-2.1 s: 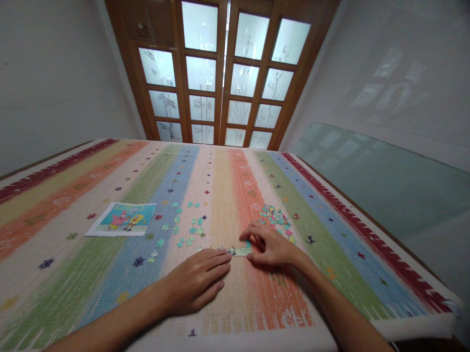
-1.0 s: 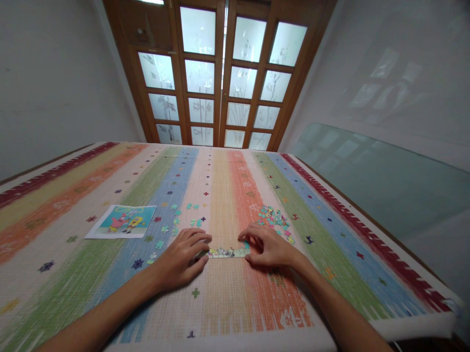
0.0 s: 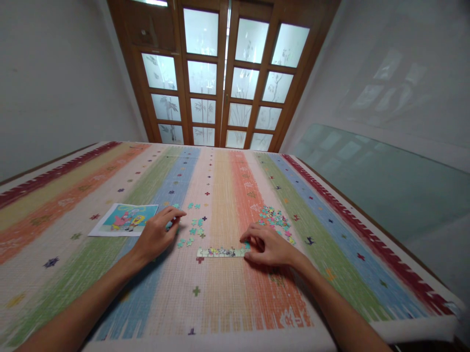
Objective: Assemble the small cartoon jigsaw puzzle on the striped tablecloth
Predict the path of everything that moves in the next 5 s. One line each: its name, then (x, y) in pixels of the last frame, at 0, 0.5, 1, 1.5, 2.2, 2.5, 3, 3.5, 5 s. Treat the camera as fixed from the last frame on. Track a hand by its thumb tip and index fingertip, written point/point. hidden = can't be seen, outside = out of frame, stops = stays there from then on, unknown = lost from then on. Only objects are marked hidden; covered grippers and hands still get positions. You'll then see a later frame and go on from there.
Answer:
left hand: (178, 220)/(185, 218) (168, 215)/(176, 213) (191, 226)/(195, 222) (169, 216)/(178, 213) (169, 219)/(174, 220) (180, 226)/(181, 227) (191, 232)/(191, 232) (192, 232)/(191, 234) (200, 239)/(204, 240)

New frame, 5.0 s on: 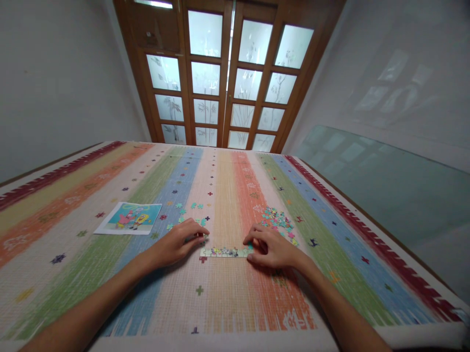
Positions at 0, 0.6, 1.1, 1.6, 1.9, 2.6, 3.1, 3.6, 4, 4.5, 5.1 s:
teal jigsaw piece: (200, 235) (201, 238) (200, 240) (200, 241) (203, 245) stops
left hand: (203, 239)/(207, 240) (207, 242)/(206, 248) (207, 243)/(207, 248) (204, 247)/(206, 246) (202, 256)/(204, 248) (201, 258)/(201, 251) (202, 258)/(201, 252) (202, 258)/(201, 252) (203, 256)/(202, 252) (204, 249)/(202, 252) (178, 211)/(183, 209)

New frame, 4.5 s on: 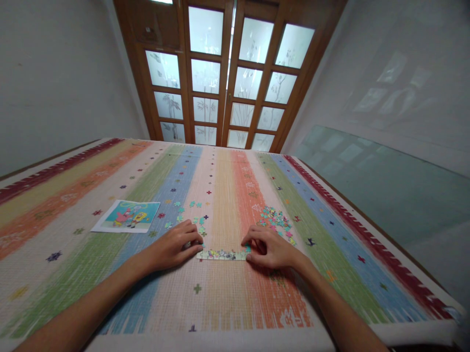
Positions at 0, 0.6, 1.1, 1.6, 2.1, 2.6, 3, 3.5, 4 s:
teal jigsaw piece: (181, 209) (181, 209) (180, 211) (193, 217) (199, 223) (207, 238) (217, 253) (234, 245) (245, 238)
left hand: (202, 247)/(200, 250) (176, 210)/(181, 208) (179, 212)/(179, 211) (192, 218)/(189, 219) (198, 226)/(202, 223) (205, 242)/(206, 238) (214, 254)/(215, 255) (215, 255)/(216, 257) (212, 264)/(218, 268)
right hand: (252, 257)/(245, 251) (246, 249)/(245, 247) (260, 222)/(254, 237) (261, 220)/(253, 237) (257, 223)/(251, 241) (252, 244)/(238, 248) (246, 275)/(222, 257) (238, 251)/(234, 248) (247, 237)/(244, 239)

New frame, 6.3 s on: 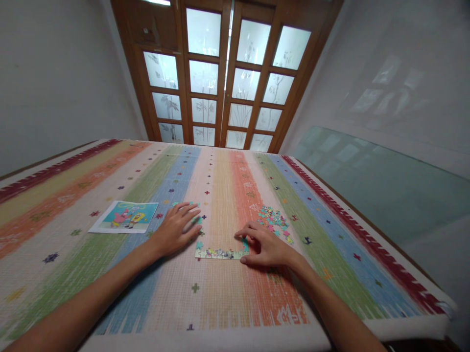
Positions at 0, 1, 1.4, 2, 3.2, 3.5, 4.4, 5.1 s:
turquoise jigsaw piece: (197, 205) (197, 205) (196, 207) (194, 212) (198, 231) (198, 233) hidden (194, 214)
left hand: (198, 226)/(201, 215) (186, 216)/(189, 211) (194, 218)/(198, 208) (191, 217)/(197, 211) (200, 233)/(203, 233) (198, 230)/(201, 232) (192, 228)/(201, 228) (189, 223)/(197, 225)
right hand: (243, 261)/(237, 242) (244, 261)/(237, 244) (244, 261)/(237, 244) (245, 262)/(236, 229) stops

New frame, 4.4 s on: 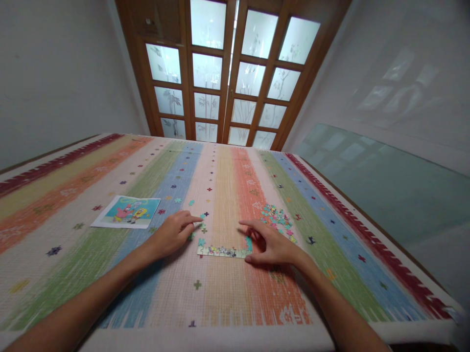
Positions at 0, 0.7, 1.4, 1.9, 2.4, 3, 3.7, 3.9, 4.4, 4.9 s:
teal patterned jigsaw piece: (202, 217) (202, 217) (202, 226) (202, 230) (202, 230) (203, 230) (204, 234) (204, 234) (203, 228) (202, 226)
left hand: (194, 225)/(204, 225) (191, 220)/(199, 222) (194, 228)/(204, 228) (193, 229)/(206, 230) (191, 218)/(196, 222) (201, 231)/(204, 230) (202, 233)/(202, 236) (202, 233)/(202, 236) (199, 225)/(202, 227) (203, 230)/(200, 231)

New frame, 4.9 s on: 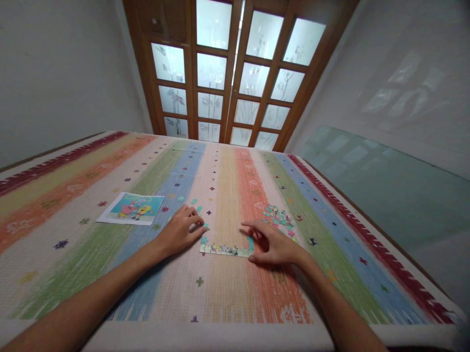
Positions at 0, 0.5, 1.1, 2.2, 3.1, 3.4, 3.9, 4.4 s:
turquoise jigsaw piece: (199, 208) (199, 208) (199, 208) (199, 208) (205, 230) (205, 232) stops
left hand: (205, 228)/(203, 229) (186, 206)/(188, 206) (193, 200)/(196, 199) (199, 210)/(199, 208) (204, 232)/(204, 233) (205, 228)/(204, 230) (208, 231)/(207, 233) (203, 227)/(206, 230)

